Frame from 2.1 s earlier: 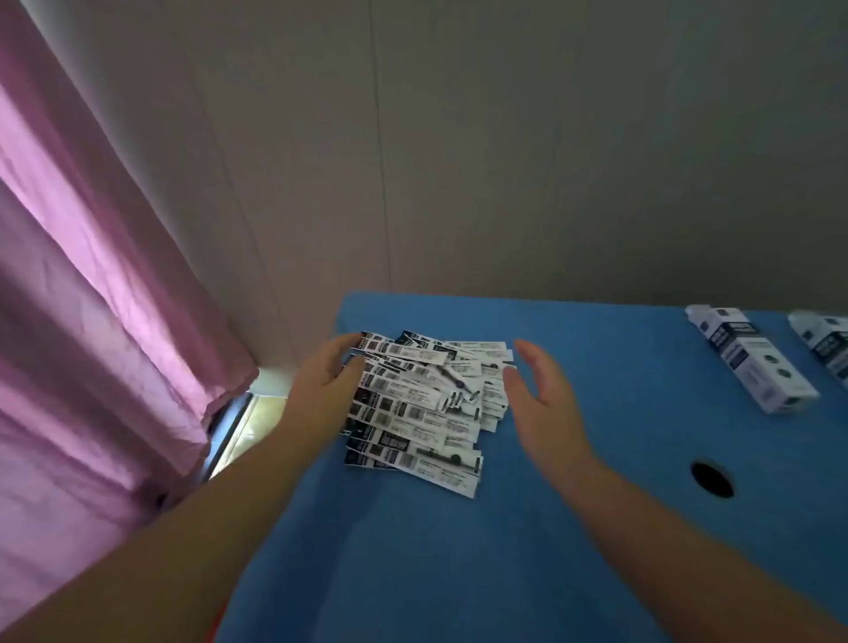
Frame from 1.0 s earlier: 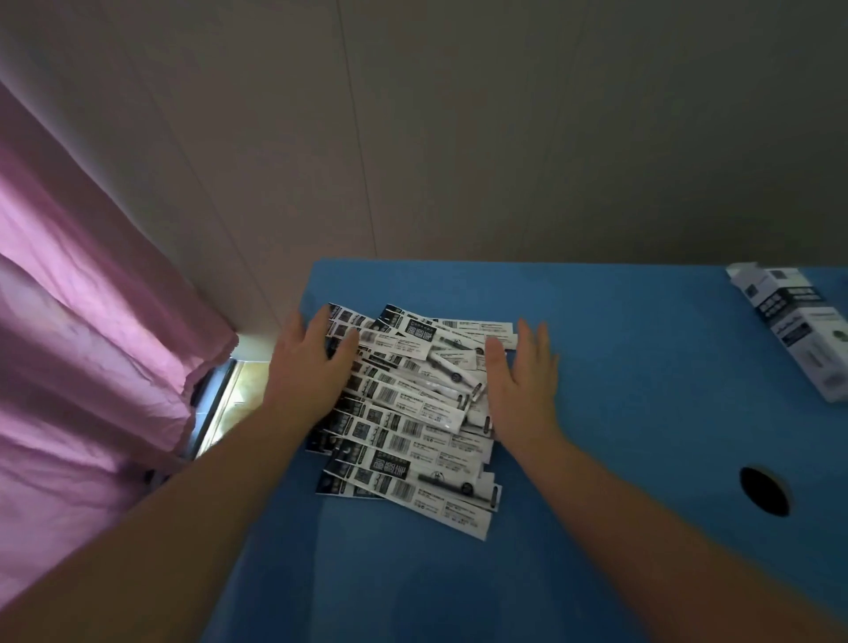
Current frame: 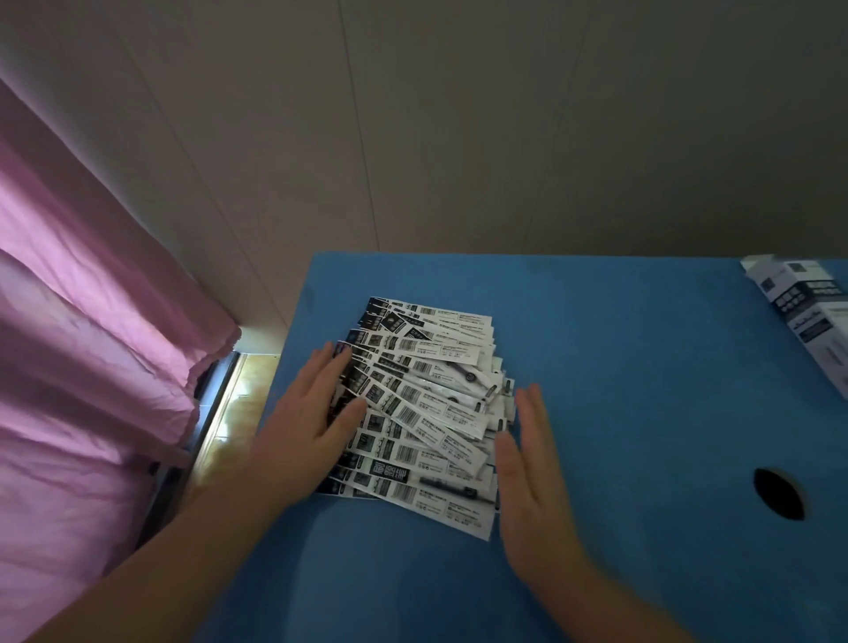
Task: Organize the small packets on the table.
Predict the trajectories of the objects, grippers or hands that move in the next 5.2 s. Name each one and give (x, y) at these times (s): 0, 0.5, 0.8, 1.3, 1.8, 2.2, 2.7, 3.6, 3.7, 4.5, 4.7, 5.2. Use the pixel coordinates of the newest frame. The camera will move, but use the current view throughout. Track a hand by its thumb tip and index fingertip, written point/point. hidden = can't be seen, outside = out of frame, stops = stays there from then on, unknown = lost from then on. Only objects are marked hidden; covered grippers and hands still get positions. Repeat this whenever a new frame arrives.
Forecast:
large pile of pen refill packets: (419, 404) (416, 401) (415, 392) (423, 385) (424, 362) (424, 357) (409, 363) stops
handful of pen refill packets: hidden hidden hidden hidden hidden hidden (431, 420) (528, 499) (551, 502) outside outside outside
left hand: (359, 398)/(344, 348) (403, 458)/(369, 386) (438, 493)/(391, 395) (437, 481)/(432, 385) (406, 438)/(430, 393) (410, 438)/(421, 411) (407, 441)/(411, 426) (537, 540)/(526, 521) (553, 544)/(543, 538) outside outside outside
right hand: (503, 438)/(516, 383) (431, 522)/(475, 394) (449, 501)/(454, 393) (483, 487)/(490, 382) (573, 497)/(560, 431) (587, 533)/(577, 467) (587, 544)/(582, 477) outside/(684, 545) outside/(702, 541) outside outside outside

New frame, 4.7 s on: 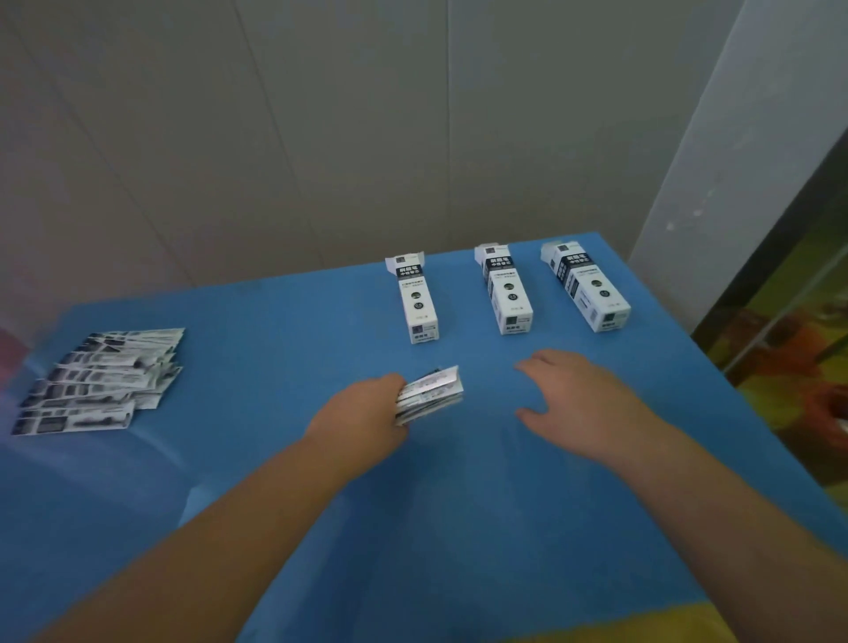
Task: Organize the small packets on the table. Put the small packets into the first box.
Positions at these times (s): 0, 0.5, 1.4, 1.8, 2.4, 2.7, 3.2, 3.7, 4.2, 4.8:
handful of pen refill packets: (411, 400) (486, 391) (473, 425) stops
black and white refill box: (416, 300) (416, 300) (416, 300) (419, 295) (393, 318) (363, 353) (368, 382) (367, 391) (369, 390) (378, 396)
pair of pen refill packets: hidden hidden hidden hidden hidden hidden (463, 364) (466, 354) (472, 334) (424, 282)
left hand: (399, 418)/(397, 406) (483, 410)/(478, 388) (446, 318)/(407, 299) (438, 302)/(410, 300) (406, 329)/(386, 302) (385, 378)/(350, 355) (392, 411)/(357, 387) (390, 421)/(358, 399) (391, 417)/(358, 392) (397, 421)/(365, 394)
right hand: (517, 406)/(518, 369) (565, 404)/(565, 364) (536, 368)/(534, 334) (526, 371)/(522, 350) (477, 370)/(474, 371) (478, 375)/(480, 375) (476, 371)/(474, 376) (463, 373)/(480, 375) (456, 354)/(476, 355) (391, 329)/(390, 316)

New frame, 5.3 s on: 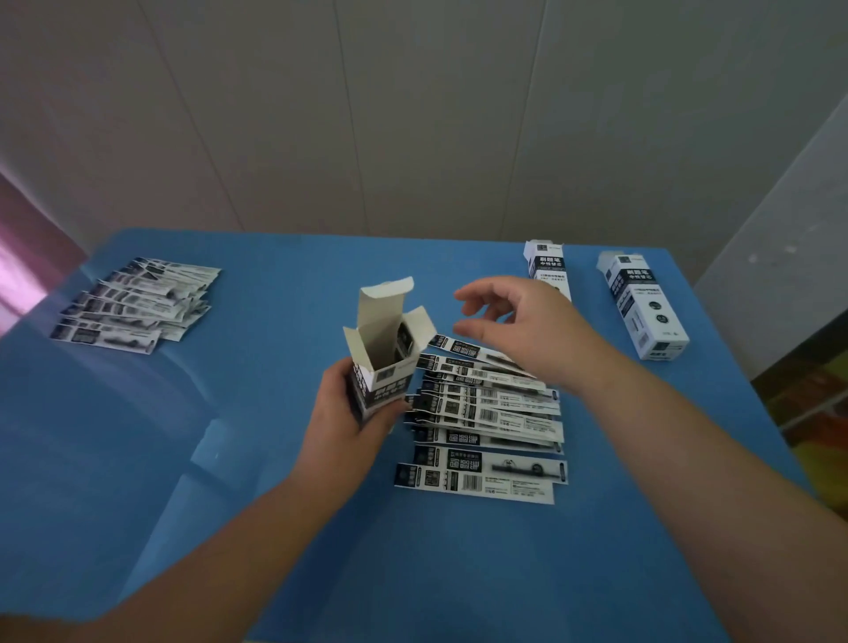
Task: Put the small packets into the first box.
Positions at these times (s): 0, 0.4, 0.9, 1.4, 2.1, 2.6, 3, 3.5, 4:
pair of pen refill packets: hidden hidden (478, 372) (487, 321) (419, 244) (383, 234) (415, 225) (390, 312) (387, 343)
right hand: (451, 327)/(451, 298) (482, 373)/(487, 366) (493, 372)/(494, 376) (491, 326)/(497, 345) (399, 280)/(390, 268) (369, 271)/(381, 282) (390, 264)/(391, 263) (377, 329)/(395, 296) (474, 361)/(476, 335)

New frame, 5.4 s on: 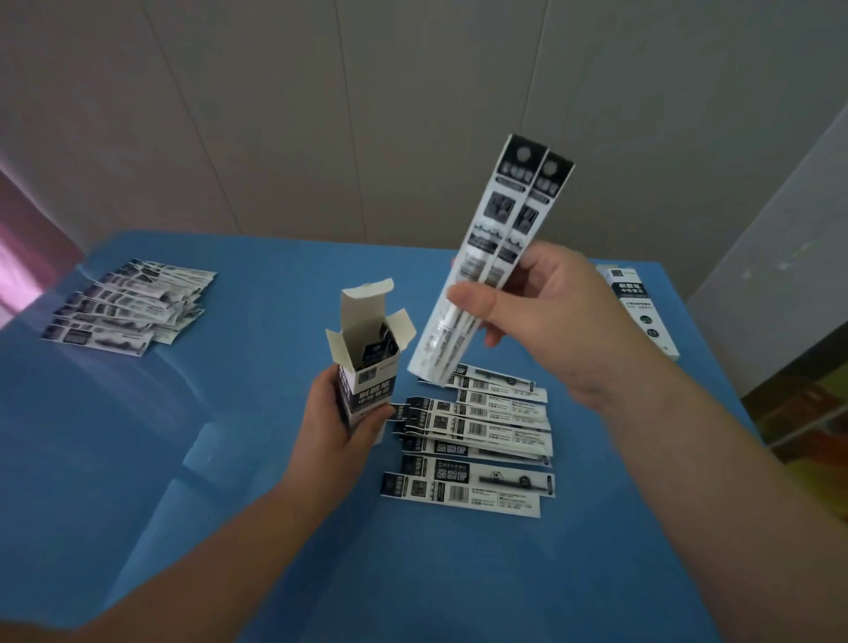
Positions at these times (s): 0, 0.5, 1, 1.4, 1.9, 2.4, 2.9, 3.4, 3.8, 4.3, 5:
pair of pen refill packets: (488, 259) (425, 244) (379, 318) (377, 347) (374, 346) hidden hidden hidden hidden hidden hidden
pair of pen refill packets: hidden hidden hidden hidden (485, 384) (496, 341) (506, 226) (433, 225) (395, 279) (363, 346) hidden
right hand: (451, 293)/(457, 284) (379, 291)/(391, 277) (355, 334)/(369, 306) (410, 290)/(417, 291) (505, 389)/(498, 394) (499, 347)/(509, 367) (467, 281)/(465, 276) (399, 277)/(395, 268) (366, 311)/(382, 316) (361, 343)/(356, 337) (485, 402)/(492, 392)

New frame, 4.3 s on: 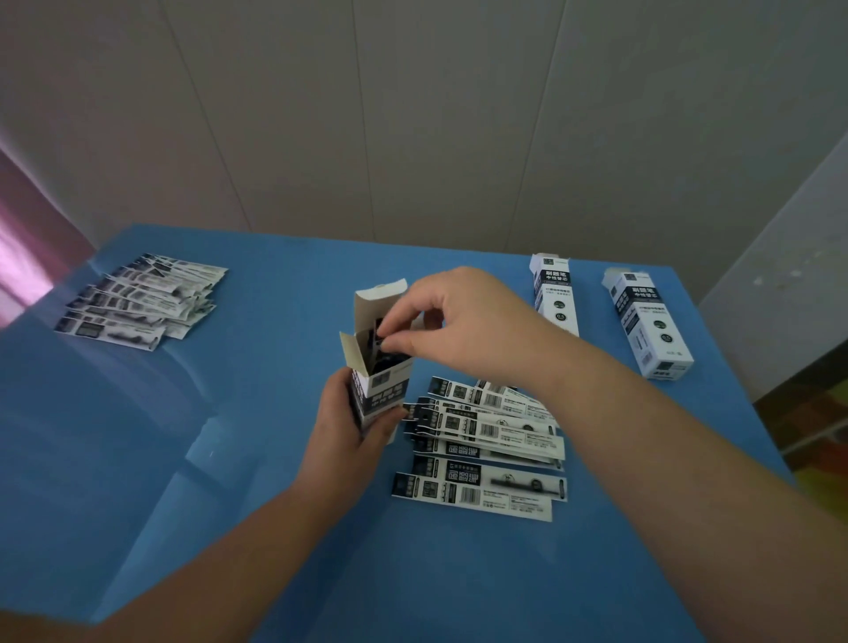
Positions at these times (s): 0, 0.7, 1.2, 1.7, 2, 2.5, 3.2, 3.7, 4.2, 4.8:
pair of pen refill packets: hidden (492, 397) (498, 399) (497, 360) (503, 326) (465, 246) (407, 303) (380, 340) (382, 350) hidden
right hand: (381, 344)/(377, 337) (497, 404)/(505, 395) (500, 407)/(499, 390) (497, 372)/(497, 367) (486, 350)/(481, 330) (424, 295)/(430, 279) (379, 352)/(380, 330) (371, 355)/(375, 344) (400, 343)/(412, 358) (474, 383)/(477, 357)

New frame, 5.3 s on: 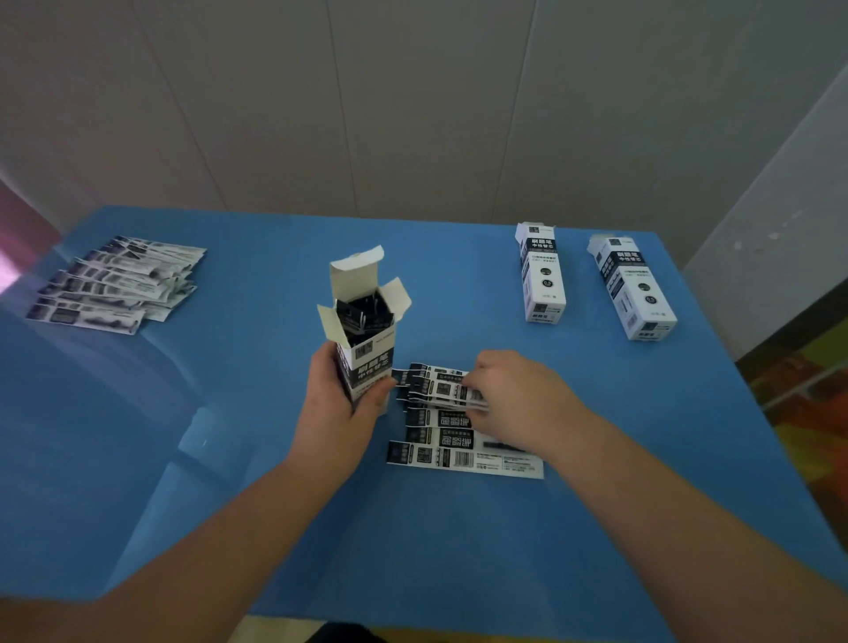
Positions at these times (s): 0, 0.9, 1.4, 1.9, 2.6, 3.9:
pair of pen refill packets: hidden (473, 386) (465, 383) (464, 385) (488, 300) (394, 305)
right hand: (469, 406)/(473, 399) (484, 375)/(475, 381) (472, 390)/(479, 398) (486, 402)/(476, 405) (470, 311)/(475, 320) (385, 310)/(389, 310)

